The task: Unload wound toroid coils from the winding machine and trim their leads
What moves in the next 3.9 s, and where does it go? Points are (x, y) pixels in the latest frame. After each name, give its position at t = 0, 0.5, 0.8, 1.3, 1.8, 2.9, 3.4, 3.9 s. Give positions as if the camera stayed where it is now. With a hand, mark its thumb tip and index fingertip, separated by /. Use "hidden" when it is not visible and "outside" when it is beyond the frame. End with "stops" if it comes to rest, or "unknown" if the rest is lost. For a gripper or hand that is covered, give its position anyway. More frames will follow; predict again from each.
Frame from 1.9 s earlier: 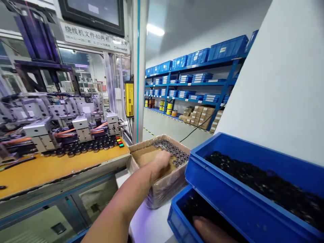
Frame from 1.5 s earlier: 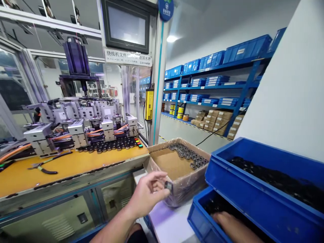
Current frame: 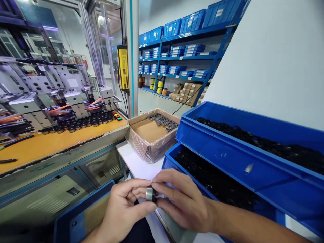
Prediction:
silver metal ring core: (149, 194) (147, 194) (146, 193) (146, 194) (152, 192) (129, 192) (124, 193) (130, 188)
black plastic end cap: (154, 195) (152, 195) (151, 195) (150, 197) (157, 198) (129, 191) (121, 193) hidden
left hand: (157, 207)/(154, 184) (155, 208)/(151, 185) (155, 204)/(151, 182) (157, 210)/(152, 184) (161, 206)/(152, 183) (143, 209)/(139, 185) (130, 216)/(132, 184) (141, 200)/(137, 181)
right hand: (160, 197)/(153, 188) (157, 197)/(151, 188) (158, 195)/(151, 191) (161, 200)/(149, 194) (160, 198)/(152, 189) unknown

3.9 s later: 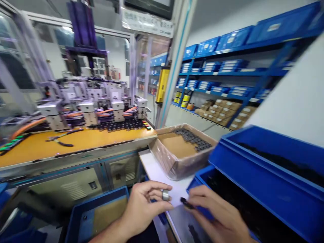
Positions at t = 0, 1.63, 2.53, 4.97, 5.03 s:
silver metal ring core: (166, 195) (196, 209) (201, 208) hidden hidden
black plastic end cap: (186, 202) hidden (200, 202) hidden hidden
left hand: (178, 210)/(172, 190) outside/(195, 205) (197, 210)/(194, 189) (201, 148)/(199, 145) (197, 147)/(197, 144)
right hand: (193, 204)/(190, 204) (195, 214)/(192, 202) (202, 212)/(202, 201) unknown

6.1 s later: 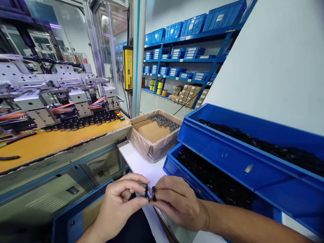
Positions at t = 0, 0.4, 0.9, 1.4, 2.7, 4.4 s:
silver metal ring core: (146, 191) (151, 191) (148, 194) (148, 195) (150, 199) (137, 189)
black plastic end cap: (154, 194) (155, 191) (153, 195) (153, 196) (150, 194) (133, 189)
left hand: (149, 201)/(146, 192) (157, 203)/(155, 184) (155, 208)/(152, 184) (155, 208)/(152, 184) (156, 206)/(152, 189) (146, 200)/(144, 182)
right hand: (153, 200)/(154, 199) (157, 195)/(152, 196) (158, 193)/(153, 188) (158, 197)/(153, 189) (161, 200)/(151, 195) (165, 191)/(161, 192)

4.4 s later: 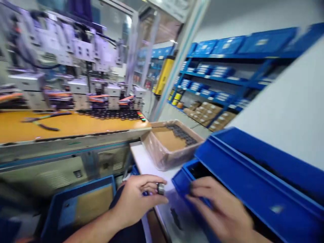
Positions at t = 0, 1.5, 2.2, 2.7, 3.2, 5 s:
silver metal ring core: (161, 189) (175, 198) (186, 204) (186, 199) (164, 173) hidden
black plastic end cap: (191, 191) (184, 202) (185, 199) (185, 193) (161, 173) hidden
left hand: (171, 202)/(168, 184) (180, 214)/(181, 191) (184, 207)/(187, 195) (178, 198)/(182, 185) (160, 171)/(161, 167) (180, 150)/(182, 146)
right hand: (197, 199)/(193, 199) (191, 210)/(185, 201) (196, 208)/(191, 201) (194, 205)/(192, 194) (192, 194)/(189, 178) unknown

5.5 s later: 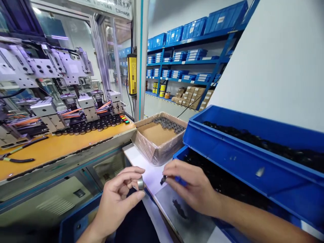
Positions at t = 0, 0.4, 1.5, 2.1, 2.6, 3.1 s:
silver metal ring core: (141, 184) (151, 192) (160, 194) (160, 196) stops
black plastic end cap: (163, 180) (164, 195) (165, 196) (165, 197) (165, 198) (164, 200)
left hand: (143, 192)/(142, 180) (155, 202)/(155, 189) (166, 206)/(163, 185) (167, 211)/(163, 186) stops
right hand: (169, 176)/(165, 177) (168, 195)/(166, 192) (171, 195)/(165, 187) (172, 200)/(166, 192) (171, 201)/(165, 192) (169, 203)/(165, 194)

